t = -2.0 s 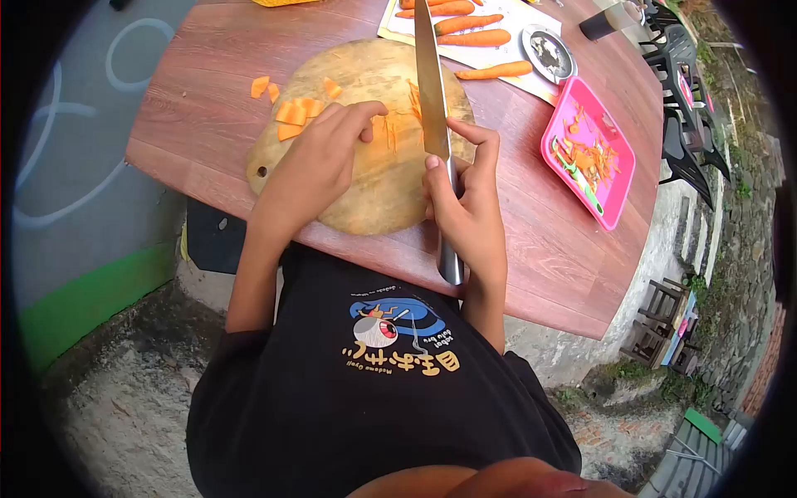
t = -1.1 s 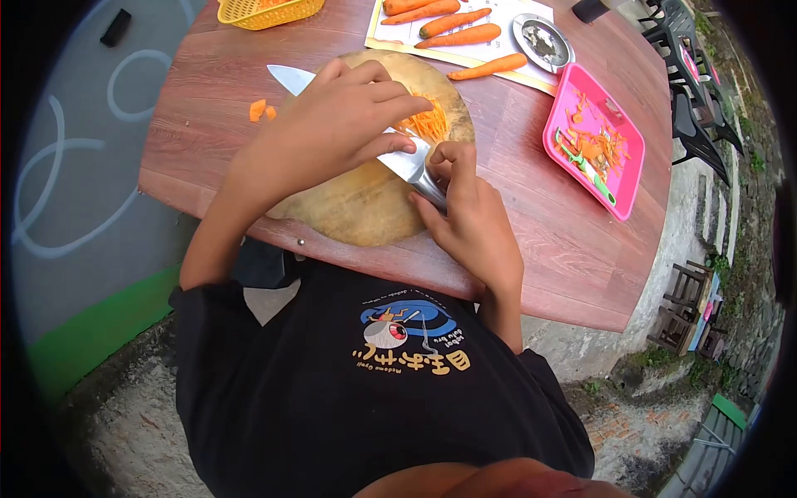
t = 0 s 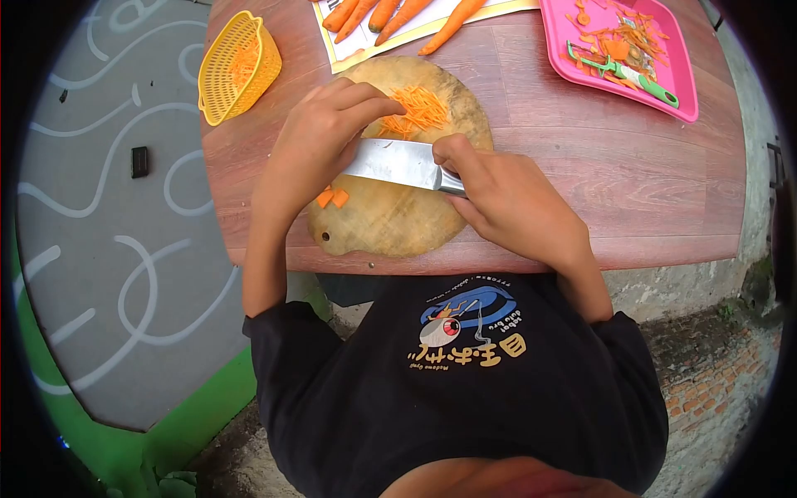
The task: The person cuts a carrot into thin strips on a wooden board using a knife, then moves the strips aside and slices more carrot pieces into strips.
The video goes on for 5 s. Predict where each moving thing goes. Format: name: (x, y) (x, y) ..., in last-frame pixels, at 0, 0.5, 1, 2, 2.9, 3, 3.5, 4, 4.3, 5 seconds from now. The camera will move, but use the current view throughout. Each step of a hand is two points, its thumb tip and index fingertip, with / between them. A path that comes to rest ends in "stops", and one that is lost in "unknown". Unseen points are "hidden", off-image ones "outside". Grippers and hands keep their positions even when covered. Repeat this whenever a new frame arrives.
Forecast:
large kitchen knife: (405, 164) (414, 166) (404, 157) (410, 138) (416, 115) (408, 116) (437, 98) (473, 86) (501, 79) (492, 87)
pile of thin carrot strips: (416, 111) (416, 111) (416, 111) (416, 111) (416, 111) (416, 111) (411, 109) (398, 119) stops
left hand: (374, 123)/(387, 109) (397, 156)/(413, 135) (391, 99)/(394, 83) (275, 179)/(277, 167) (381, 147)/(385, 134) (399, 136)/(406, 131) (405, 128)/(394, 116) (374, 129)/(376, 110) (349, 135)/(356, 101) (376, 138)/(345, 90)
right hand: (453, 195)/(446, 157) (459, 184)/(440, 159) (458, 190)/(441, 158) (451, 178)/(447, 147) (439, 159)/(451, 119) (436, 162)/(445, 123) (463, 155)/(478, 110) (491, 167)/(509, 122) (513, 166)/(533, 120) (509, 166)/(533, 117)

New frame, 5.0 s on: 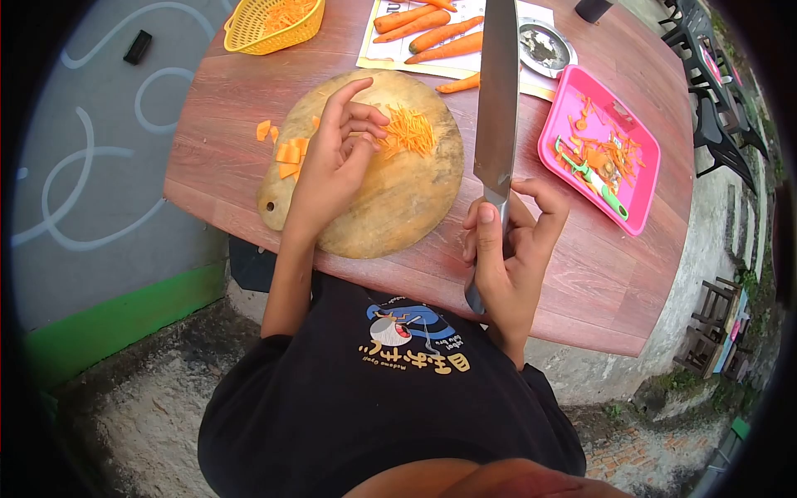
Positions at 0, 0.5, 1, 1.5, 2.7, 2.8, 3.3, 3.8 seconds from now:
large kitchen knife: (496, 143) (489, 143) (488, 144) (487, 144) (490, 145) (485, 145) (479, 145) (472, 148)
left hand: (370, 138)/(369, 85) (354, 141)/(350, 88) (374, 166)/(378, 113) (389, 156)/(398, 100) (344, 126)/(351, 72) (350, 125)/(361, 71) (387, 134)/(388, 82) (384, 132)/(385, 84)
right hand: (479, 208)/(515, 178) (470, 210)/(498, 182) (469, 211)/(498, 184) (471, 209)/(499, 185) (472, 206)/(501, 181) (470, 206)/(499, 181) (467, 205)/(494, 180) (459, 204)/(487, 179)

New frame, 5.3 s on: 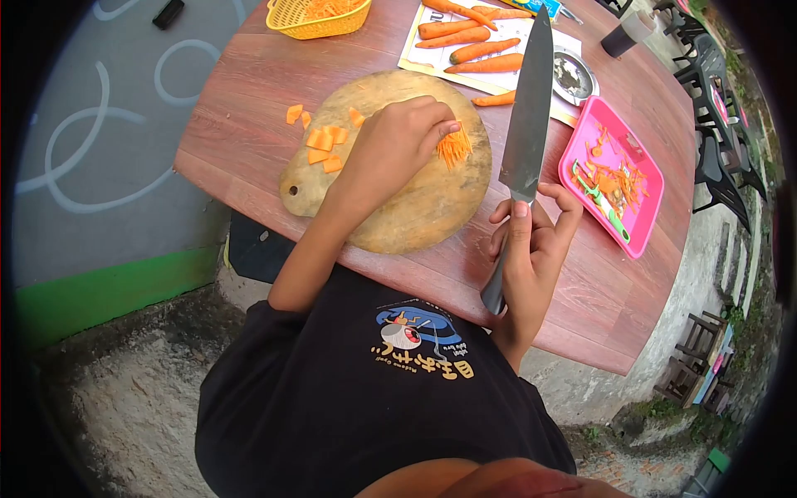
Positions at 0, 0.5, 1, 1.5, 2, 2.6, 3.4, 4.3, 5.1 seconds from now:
large kitchen knife: (524, 156) (514, 148) (497, 148) (480, 148) (489, 145) (492, 140) (503, 136) (505, 144) (505, 144)
stack of carrot slices: (336, 134) (336, 134) (336, 134) (336, 134) (352, 138) (380, 123) stops
bunch of carrot chunks: (323, 149) (323, 149) (321, 150) (320, 151) (317, 150) (314, 149) (339, 122) (307, 124) (307, 115)
small carrot wedge: (356, 117) (356, 117) (356, 117) (356, 117) (356, 117) (356, 117) (356, 117) (356, 117) (309, 108)
left hand: (452, 127)/(444, 123) (336, 122)/(338, 111) (351, 135)/(361, 121) (317, 142)/(305, 112) (340, 138)/(344, 120) (295, 149)/(283, 128) (347, 125)/(350, 88) (312, 123)/(305, 87) (295, 109)/(293, 72)

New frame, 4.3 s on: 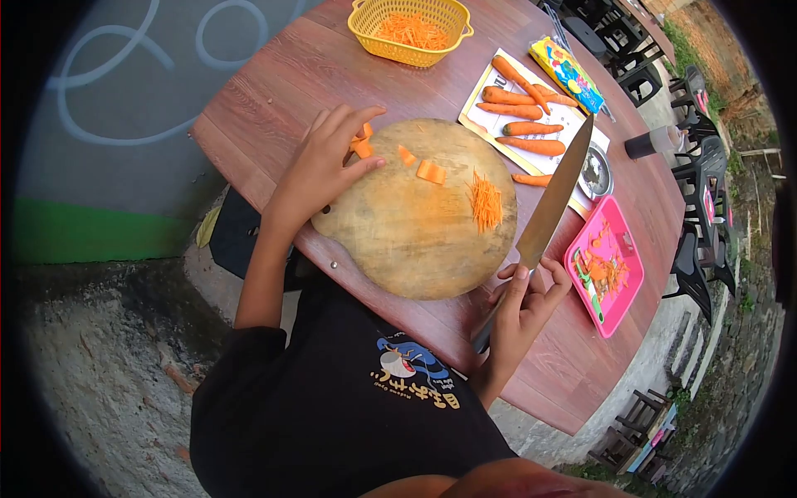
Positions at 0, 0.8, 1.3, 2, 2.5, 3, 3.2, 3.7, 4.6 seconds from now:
large kitchen knife: (540, 230) (540, 230) (539, 227) (521, 226) (461, 208) (441, 194) stops
stack of carrot slices: (431, 172) (431, 172) (431, 172) (433, 188) stops
small carrot wedge: (406, 156) (365, 130) hidden hidden hidden hidden hidden hidden hidden
left hand: (374, 151)/(380, 112) (356, 127)/(369, 89) (372, 144)/(380, 107) (427, 199)/(449, 162) (435, 192)/(446, 151) (433, 190)/(438, 149) stops
right hand: (519, 268)/(537, 260) (519, 270)/(539, 261) (519, 268)/(538, 259) (505, 265)/(523, 254) (455, 256)/(470, 229) (436, 264)/(445, 230) (434, 265)/(444, 228) (433, 275)/(440, 231) (430, 255)/(434, 208)

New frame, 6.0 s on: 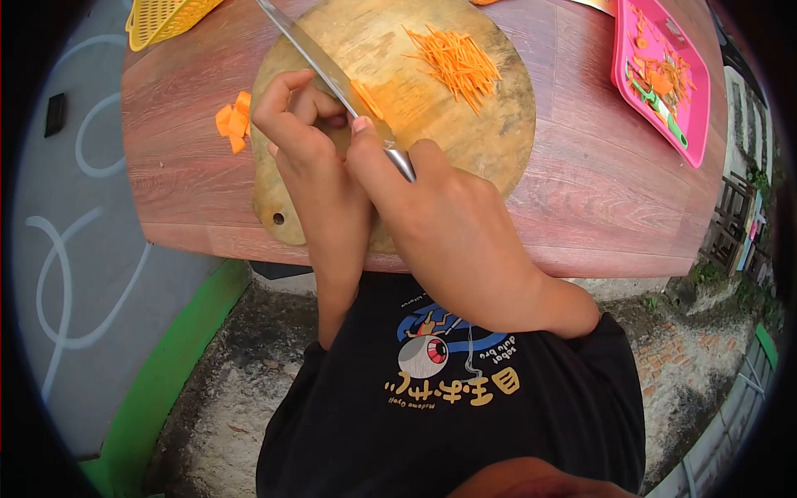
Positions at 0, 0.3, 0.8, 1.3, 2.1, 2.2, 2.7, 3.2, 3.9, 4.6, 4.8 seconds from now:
large kitchen knife: (355, 102) (357, 110) (355, 114) (344, 104) (337, 101) (344, 117) stops
stack of carrot slices: (366, 100) (370, 109) (373, 113) (364, 106) (359, 100) (367, 114) (367, 118) (365, 116) (372, 124) stops
left hand: (366, 118)/(309, 76) (363, 115)/(309, 80) (359, 117)/(307, 85) (358, 116)/(307, 86) (357, 117)/(301, 93) (356, 119)/(303, 94) (354, 124)/(303, 98) (351, 121)/(302, 99) (355, 115)/(303, 100) (351, 113)/(305, 100) (347, 114)/(305, 102)
right hand: (405, 205)/(368, 136) (401, 204)/(364, 139) (401, 210)/(365, 144) (395, 207)/(366, 142) (388, 205)/(364, 142) (384, 207)/(370, 151) (380, 212)/(365, 154) (378, 220)/(369, 162) (386, 223)/(365, 166) (379, 221)/(365, 164) (378, 224)/(367, 163)

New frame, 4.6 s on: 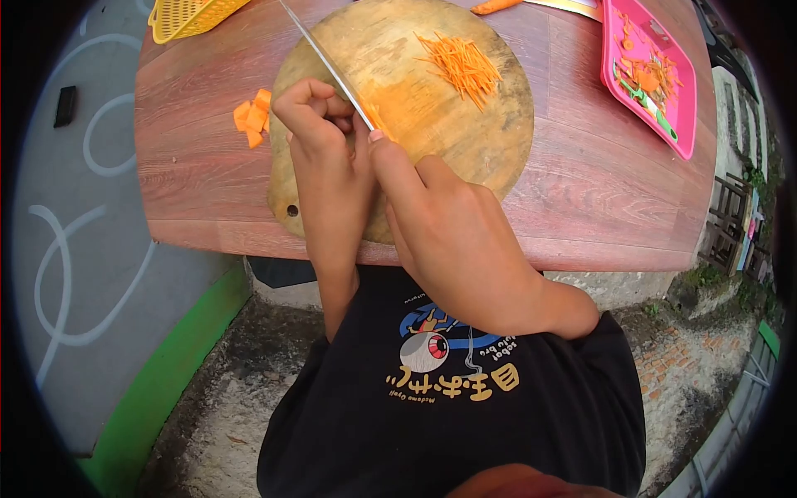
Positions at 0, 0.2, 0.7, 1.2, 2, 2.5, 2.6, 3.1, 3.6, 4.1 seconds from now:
large kitchen knife: (357, 106) (359, 107) (365, 97) (363, 101) (360, 115) (353, 105) (360, 113) (433, 95) (508, 88) (472, 124)
pile of thin carrot strips: (463, 67) (463, 67) (463, 67) (463, 67) (463, 67) (463, 67) (463, 67) (463, 67) (465, 76) (500, 84)
stack of carrot slices: (376, 118) (378, 122) (374, 114) (374, 102) (387, 88) (395, 79) (398, 78) (411, 73) (411, 73) (434, 104)
left hand: (369, 106)/(329, 91) (365, 108)/(328, 94) (358, 107)/(326, 91) (354, 110)/(326, 90) (356, 113)/(331, 84) (355, 115)/(330, 85) (354, 117)/(330, 83) (362, 109)/(335, 76) (407, 90)/(376, 53) (394, 115)/(362, 54)
right hand: (394, 204)/(382, 150) (393, 208)/(384, 149) (398, 171)/(390, 132) (392, 180)/(387, 142) (376, 170)/(370, 130) (368, 161)/(366, 127) (370, 154)/(371, 122) (444, 147)/(453, 100) (553, 164)/(548, 120) (535, 151)/(513, 130)

